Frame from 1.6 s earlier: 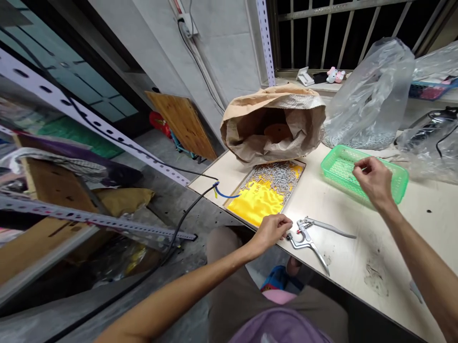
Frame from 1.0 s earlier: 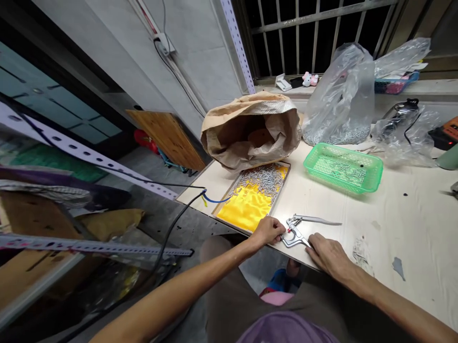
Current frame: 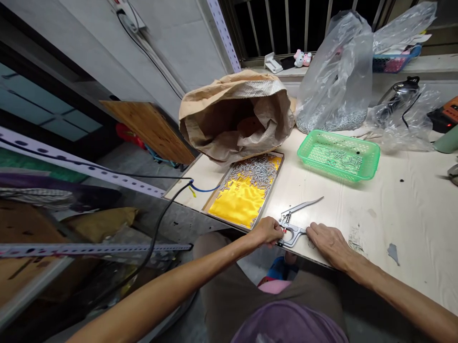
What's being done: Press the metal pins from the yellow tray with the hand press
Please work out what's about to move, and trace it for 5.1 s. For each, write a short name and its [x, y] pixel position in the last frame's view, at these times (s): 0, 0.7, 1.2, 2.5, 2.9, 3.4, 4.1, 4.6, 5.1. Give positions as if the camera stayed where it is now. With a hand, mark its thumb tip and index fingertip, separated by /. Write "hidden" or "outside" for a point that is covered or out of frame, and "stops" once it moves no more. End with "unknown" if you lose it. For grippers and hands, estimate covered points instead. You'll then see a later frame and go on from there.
silver hand press pliers: [294, 226] [293, 225] [293, 225] [302, 224] [308, 229] [294, 223] [294, 228] [295, 227] [297, 224]
left hand: [280, 236]/[280, 238] [278, 235]/[278, 238] [281, 240]/[279, 243] [297, 236]/[296, 227] [307, 235]/[305, 227] [309, 245]/[315, 238] [300, 243]/[309, 241] [263, 198]/[264, 202] [256, 202]/[259, 202]
right hand: [316, 235]/[311, 239] [316, 232]/[310, 238] [318, 236]/[309, 240] [313, 233]/[309, 217] [311, 232]/[312, 231] [317, 218]/[316, 215] [266, 213]/[265, 214] [320, 182]/[322, 178] [309, 234]/[308, 237]

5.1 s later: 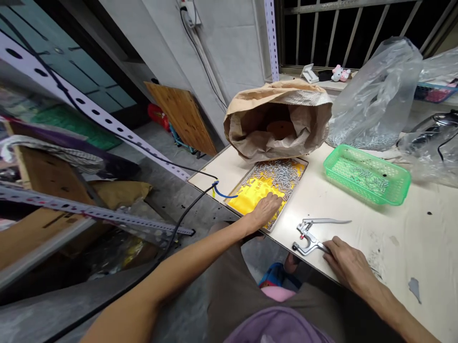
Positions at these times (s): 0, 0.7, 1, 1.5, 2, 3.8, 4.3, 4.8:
small metal pin: hidden hidden [300, 233] [299, 240] [299, 242] hidden hidden hidden
left hand: [275, 205]/[277, 206] [276, 203]/[278, 206] [296, 231]/[295, 232] [298, 243]/[296, 243] [297, 247]/[295, 247] [326, 253]/[335, 243] [329, 270]/[334, 267] [276, 210]/[272, 215]
right hand: [327, 249]/[324, 251] [327, 250]/[325, 255] [327, 251]/[325, 256] [326, 250]/[325, 256] [323, 253]/[324, 239] [333, 243]/[332, 227] [299, 242]/[299, 244] [329, 190]/[325, 190]

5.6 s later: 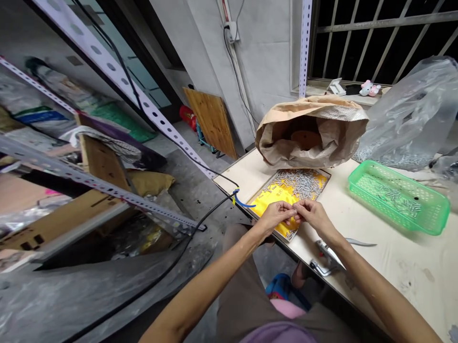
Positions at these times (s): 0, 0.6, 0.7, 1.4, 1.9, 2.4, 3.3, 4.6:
silver hand press pliers: [332, 257] [332, 257] [332, 257] [332, 257] [334, 258] [334, 256] [343, 258] [330, 256]
small metal pin: [296, 209] [290, 211] [291, 210] [308, 235] [320, 254] [317, 257] hidden hidden
right hand: [292, 204]/[294, 210] [290, 207]/[291, 210] [292, 208]/[292, 209] [308, 211]/[301, 213] [346, 272]/[341, 276] [346, 273]/[343, 282] [345, 275]/[345, 254] [341, 251]/[336, 245]

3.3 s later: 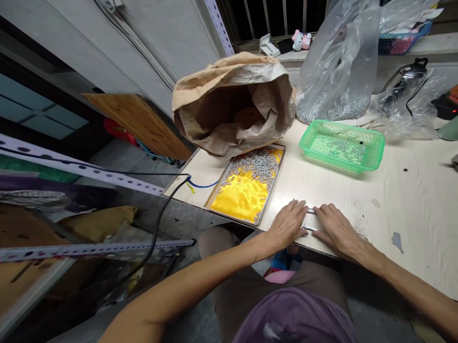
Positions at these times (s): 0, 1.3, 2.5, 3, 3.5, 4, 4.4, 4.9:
silver hand press pliers: [309, 218] [298, 221] [299, 223] [301, 218] [300, 219] [300, 218] [311, 222] [315, 227]
left hand: [303, 231]/[306, 216] [321, 245]/[325, 243] [262, 199]/[264, 203] [288, 225]/[288, 229] [288, 231]/[286, 235] [289, 229]/[285, 235] [308, 229]/[311, 210] [315, 230]/[313, 223]
right hand: [314, 231]/[311, 214] [305, 213]/[301, 210] [307, 229]/[310, 233] [313, 226]/[314, 232] [311, 229]/[311, 220] [314, 229]/[308, 203] [315, 227]/[309, 206] [319, 228]/[321, 228]

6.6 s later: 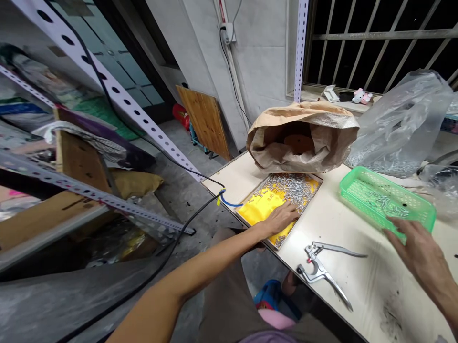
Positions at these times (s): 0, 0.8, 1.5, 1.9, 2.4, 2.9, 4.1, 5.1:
silver hand press pliers: [322, 266] [324, 266] [322, 265] [324, 263] [339, 266] [329, 266] [325, 267] [340, 276]
small metal pin: hidden [310, 261] [307, 265] [311, 266] [314, 269] [316, 272] [315, 273] hidden
left hand: [297, 220]/[294, 220] [307, 261]/[303, 264] [303, 268]/[300, 272] [310, 269]/[305, 265] [303, 259]/[305, 262] [316, 272]/[313, 276] [315, 275]/[308, 279] [345, 284]/[343, 275]
right hand: [384, 228]/[383, 219] [334, 283]/[333, 287] [333, 283]/[332, 291] [339, 282]/[338, 292] [358, 286]/[357, 295] [349, 285]/[347, 293] [341, 287]/[344, 259] [354, 283]/[354, 286]

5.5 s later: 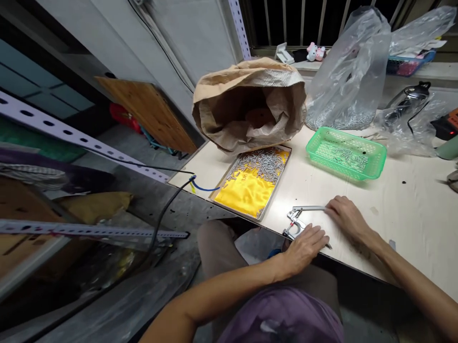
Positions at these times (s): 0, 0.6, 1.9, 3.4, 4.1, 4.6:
silver hand press pliers: [303, 222] [298, 225] [302, 219] [302, 220] [311, 221] [320, 222]
left hand: [320, 245]/[328, 241] [295, 213]/[304, 213] [286, 224]/[288, 222] [289, 229]/[287, 233] [306, 230]/[307, 216] [319, 234]/[318, 221]
right hand: [327, 208]/[327, 210] [280, 207]/[277, 211] [315, 229]/[315, 236] [312, 231]/[314, 209] [315, 229]/[311, 205] [323, 231]/[323, 223]

